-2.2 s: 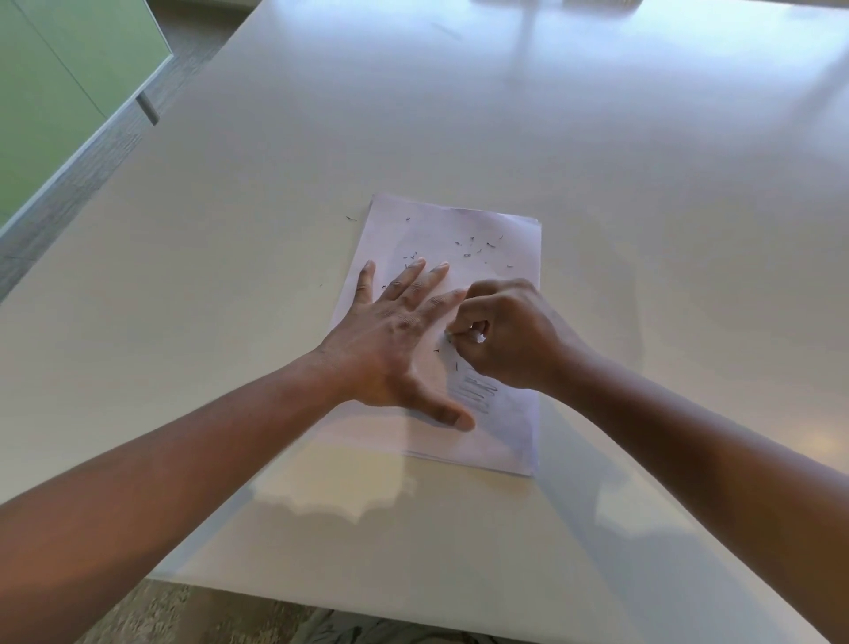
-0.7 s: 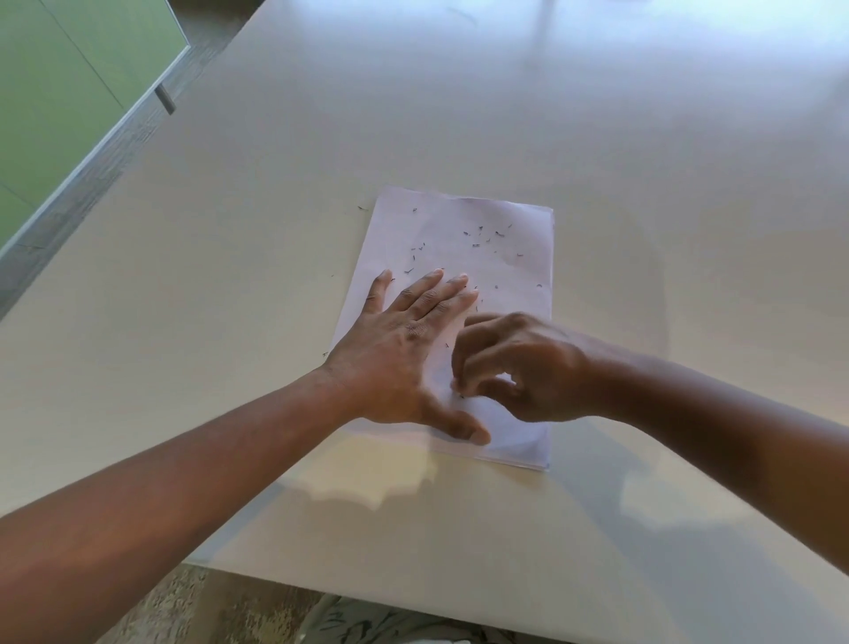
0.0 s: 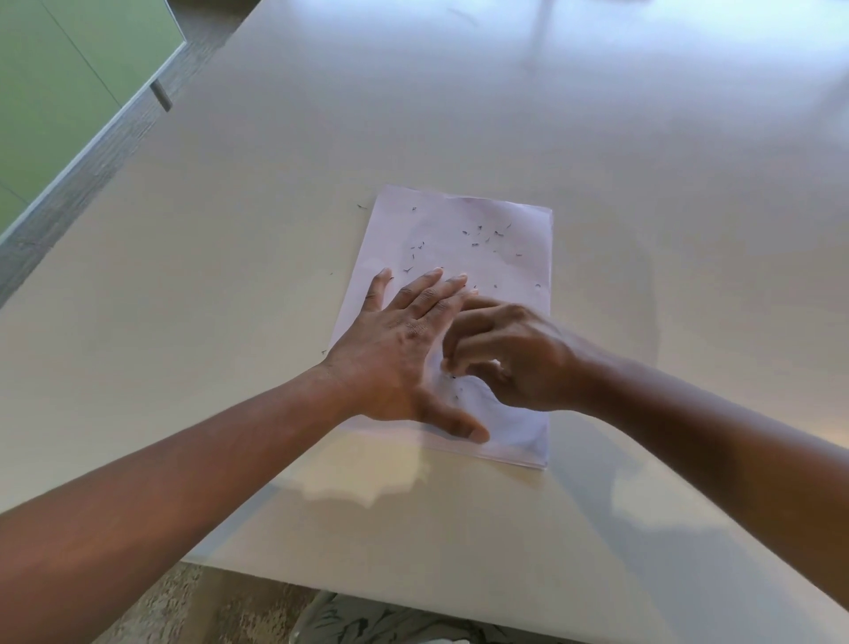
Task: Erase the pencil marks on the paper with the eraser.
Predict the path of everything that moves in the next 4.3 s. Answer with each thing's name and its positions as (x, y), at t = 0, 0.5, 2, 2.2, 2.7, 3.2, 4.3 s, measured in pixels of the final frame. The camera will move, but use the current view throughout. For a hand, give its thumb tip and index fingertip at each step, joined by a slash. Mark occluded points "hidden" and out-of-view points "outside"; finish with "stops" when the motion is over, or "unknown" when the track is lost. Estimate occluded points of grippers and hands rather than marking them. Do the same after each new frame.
small white eraser: (447, 369) (462, 378) (503, 399) (479, 367) (484, 380) (496, 399) (499, 330)
left hand: (485, 430)/(470, 281) (485, 430)/(476, 284) (486, 431)/(476, 283) (486, 431)/(476, 284) (487, 432)/(476, 284) (486, 430)/(476, 284) (510, 409)/(503, 274)
right hand: (458, 361)/(463, 375) (467, 365)/(472, 380) (507, 381)/(514, 397) (489, 356)/(493, 372) (491, 375)/(496, 386) (500, 395)/(514, 402) (509, 331)/(506, 335)

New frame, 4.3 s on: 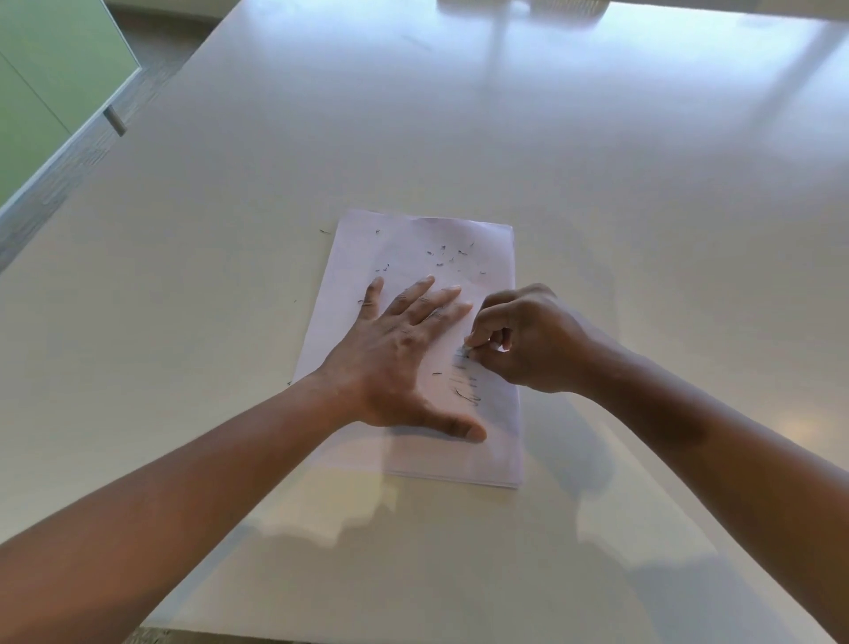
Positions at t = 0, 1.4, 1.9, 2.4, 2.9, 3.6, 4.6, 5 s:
small white eraser: (467, 349) (429, 370) (431, 374) (450, 378) (458, 346) (454, 396) (461, 373) (461, 389)
right hand: (477, 350)/(474, 354) (448, 372)/(440, 378) (449, 373)/(443, 384) (466, 378)/(465, 386) (472, 349)/(468, 355) (466, 399)/(473, 407) (475, 374)/(480, 383) (473, 391)/(481, 403)

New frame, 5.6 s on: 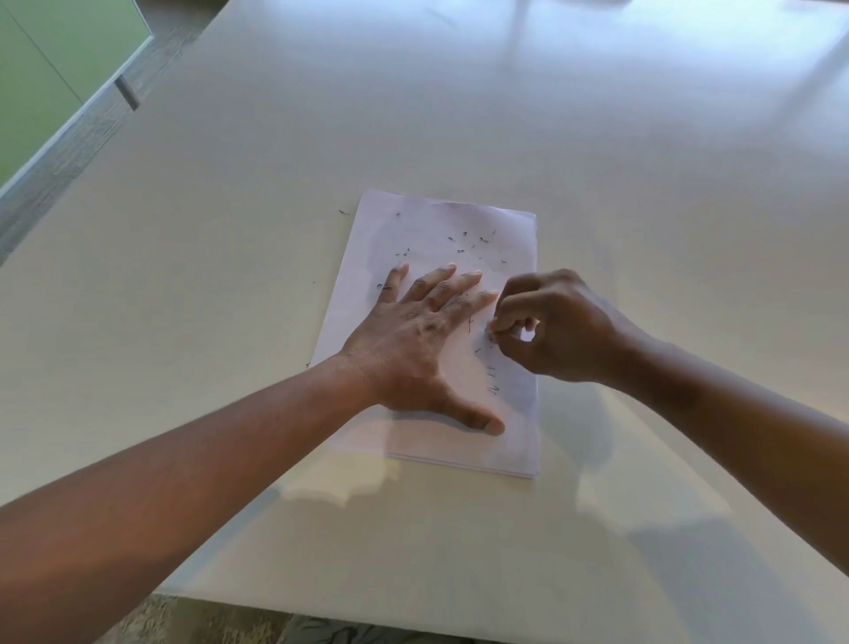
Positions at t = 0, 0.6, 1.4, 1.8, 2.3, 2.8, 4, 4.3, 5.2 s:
small white eraser: (491, 331) (496, 395) (496, 365) (491, 354) (482, 346) (486, 360) (468, 376) (472, 330) (487, 306)
left hand: (500, 423)/(490, 282) (499, 423)/(494, 286) (501, 422)/(494, 286) (500, 423)/(493, 286) (500, 421)/(489, 285) (499, 422)/(492, 285) (501, 424)/(486, 275) (502, 423)/(482, 270) (490, 290)/(494, 267)
right hand: (503, 332)/(503, 342) (501, 391)/(513, 401) (505, 368)/(511, 375) (499, 356)/(508, 363) (493, 351)/(495, 354) (497, 365)/(502, 371) (478, 375)/(484, 380) (480, 329)/(483, 332) (492, 297)/(486, 306)

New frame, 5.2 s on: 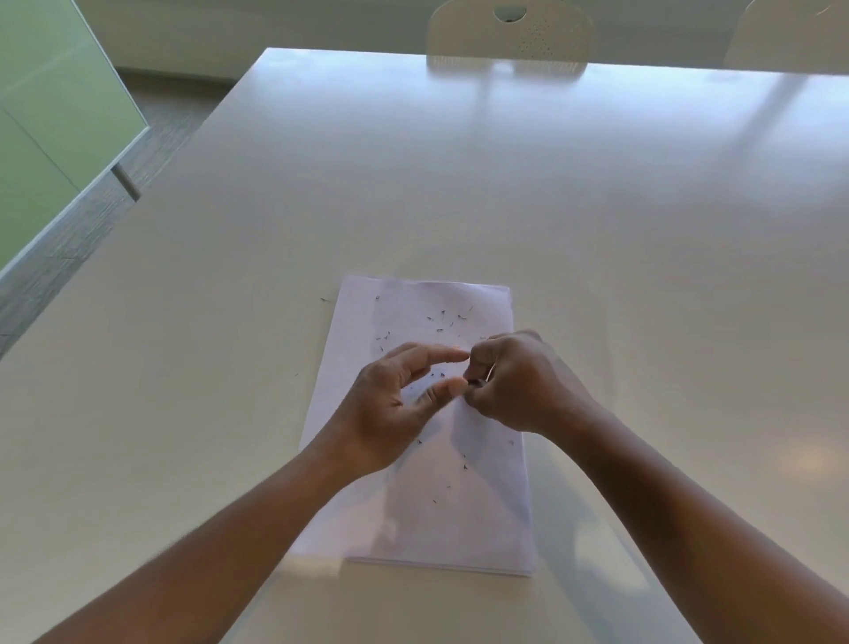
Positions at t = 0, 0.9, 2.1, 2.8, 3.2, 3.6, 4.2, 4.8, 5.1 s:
small white eraser: (468, 388) (459, 385) (404, 356) (404, 391) (372, 434) (376, 453) (395, 457) (367, 448) (372, 439)
left hand: (467, 379)/(470, 353) (413, 261)/(413, 267) (385, 289)/(423, 280) stops
right hand: (472, 378)/(467, 388) (478, 380)/(473, 387) (409, 350)/(412, 361) (412, 389)/(402, 391) (383, 440)/(375, 442) (388, 461)/(378, 463) (406, 461)/(400, 464) (373, 445)/(373, 448) (381, 437)/(379, 442)

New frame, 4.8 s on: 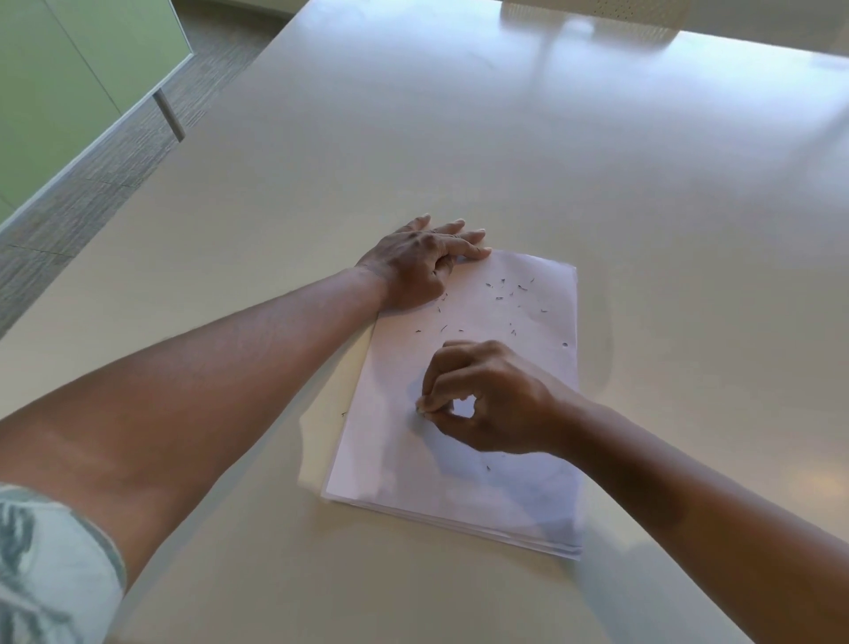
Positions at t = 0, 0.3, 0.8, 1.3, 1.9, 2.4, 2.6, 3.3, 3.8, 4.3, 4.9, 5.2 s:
small white eraser: (422, 409) (429, 401) (505, 359) (518, 372) (520, 371) (491, 406) (482, 443) (485, 452) (484, 398) (456, 430) (511, 375) (510, 373)
left hand: (445, 252)/(487, 247) (446, 252)/(487, 247) (446, 252)/(489, 249) (491, 285)/(499, 263) (464, 470)/(524, 342) (469, 477)/(526, 352) (469, 478)/(523, 345) (470, 477)/(525, 346) (474, 480)/(520, 352) (470, 480)/(525, 342) (475, 466)/(522, 316) (488, 306)/(500, 266)
right hand: (428, 407)/(428, 411) (438, 401)/(436, 405) (513, 356)/(513, 366) (525, 368)/(526, 379) (526, 368)/(521, 374) (501, 409)/(499, 416) (495, 447)/(498, 456) (494, 453)/(495, 460) (493, 398)/(492, 410) (473, 432)/(467, 440) (523, 370)/(519, 376) (515, 370)/(519, 378)

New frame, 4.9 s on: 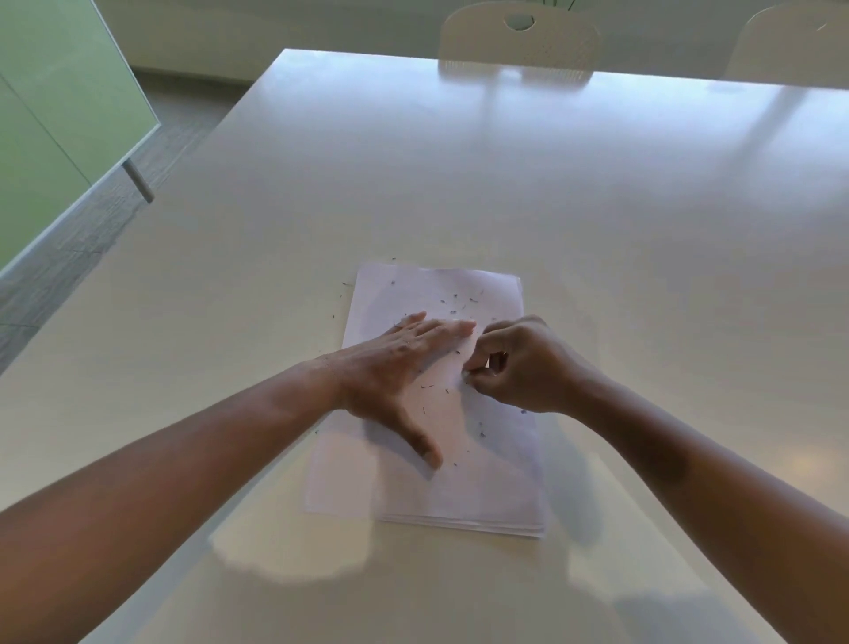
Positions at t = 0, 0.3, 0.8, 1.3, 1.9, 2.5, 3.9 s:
small white eraser: (467, 377) (466, 376) (454, 332) (473, 280) (463, 311) (459, 298) (458, 270)
left hand: (440, 463)/(472, 324) (439, 319)/(447, 282) (444, 261)/(447, 279) (470, 268)/(470, 268) (450, 307)/(461, 299) (455, 286)/(461, 284) (451, 253)/(447, 256)
right hand: (476, 371)/(474, 377) (470, 372)/(473, 379) (454, 333)/(461, 333) (460, 279)/(467, 283) (461, 310)/(475, 307) (460, 303)/(468, 298) (465, 272)/(468, 266)

